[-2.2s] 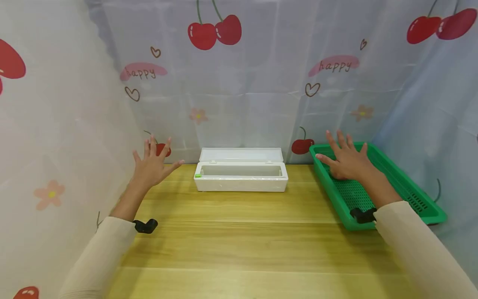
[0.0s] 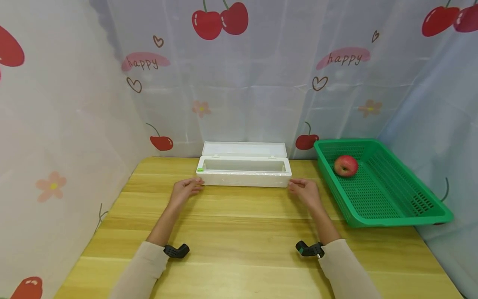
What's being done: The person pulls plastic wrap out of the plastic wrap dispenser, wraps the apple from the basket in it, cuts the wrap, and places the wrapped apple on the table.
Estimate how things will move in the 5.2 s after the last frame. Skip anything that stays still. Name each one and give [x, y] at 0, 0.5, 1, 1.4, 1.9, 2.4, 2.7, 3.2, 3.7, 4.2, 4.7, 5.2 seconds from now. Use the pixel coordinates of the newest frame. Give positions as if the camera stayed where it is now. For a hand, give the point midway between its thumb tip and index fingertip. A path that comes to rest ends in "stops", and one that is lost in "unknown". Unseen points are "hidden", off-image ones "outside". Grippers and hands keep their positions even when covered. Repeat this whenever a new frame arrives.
left hand: [202, 179] [207, 179] [211, 179] [212, 181] [212, 183] [210, 184] stops
right hand: [292, 181] [285, 182] [282, 182] [283, 183] [277, 182] [278, 184] [282, 185] [285, 185] [287, 184] [287, 185] [288, 182] [283, 180]

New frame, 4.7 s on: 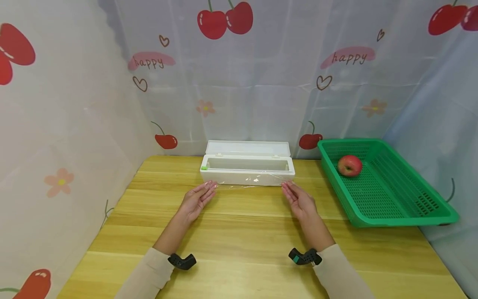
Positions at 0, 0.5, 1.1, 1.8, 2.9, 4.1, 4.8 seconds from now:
left hand: [212, 184] [212, 184] [210, 185] [207, 187] [204, 193] [201, 195] [199, 193]
right hand: [291, 181] [286, 179] [288, 182] [290, 186] [294, 195] [299, 195] [303, 192]

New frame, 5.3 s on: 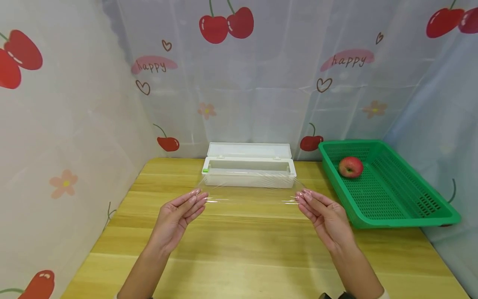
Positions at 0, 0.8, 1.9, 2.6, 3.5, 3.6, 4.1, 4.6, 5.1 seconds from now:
clear plastic wrap sheet: [249, 189] [250, 193] [251, 205] [249, 209] [249, 211] stops
left hand: [200, 195] [198, 203] [202, 225] [200, 240] [203, 244] [203, 246] [206, 246] [204, 248] [200, 238]
right hand: [307, 194] [310, 200] [308, 223] [305, 234] [296, 238] [296, 239] [295, 240] [295, 241] [299, 243]

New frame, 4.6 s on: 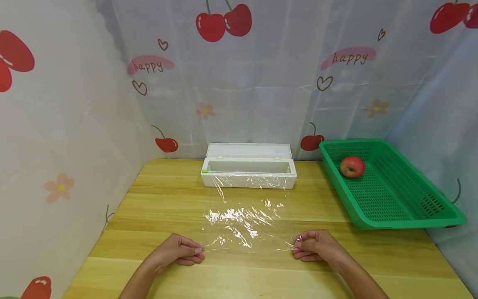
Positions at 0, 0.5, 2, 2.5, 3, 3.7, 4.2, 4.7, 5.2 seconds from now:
left hand: [203, 251] [199, 241] [207, 229] stops
right hand: [296, 243] [300, 245] [358, 159] [363, 153] [362, 150] [363, 157] [356, 161] stops

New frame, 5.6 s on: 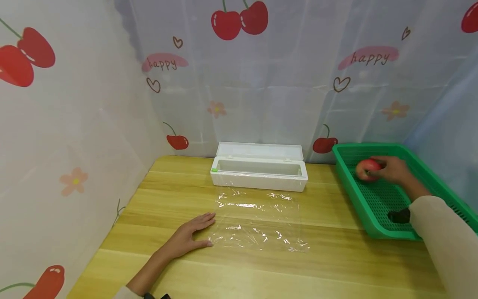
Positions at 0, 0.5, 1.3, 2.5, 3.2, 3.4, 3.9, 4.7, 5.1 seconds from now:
red apple: [368, 170] [376, 166] [378, 168] [352, 175] [322, 195] [314, 199] [297, 204] [277, 207] [270, 205]
right hand: [372, 164] [382, 160] [385, 162] [362, 168] [330, 187] [321, 189] [304, 197] [283, 198] [276, 197]

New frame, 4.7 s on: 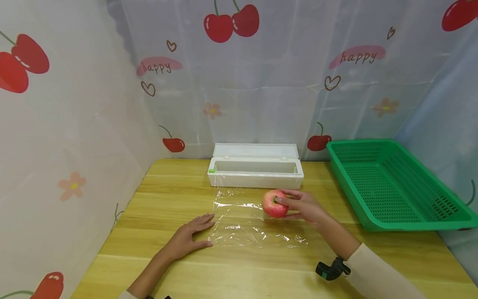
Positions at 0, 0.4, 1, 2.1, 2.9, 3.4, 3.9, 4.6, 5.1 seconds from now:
red apple: [275, 204] [268, 203] [260, 202] stops
right hand: [280, 195] [273, 194] [265, 194] [265, 197] [284, 203] [301, 224] [302, 235] stops

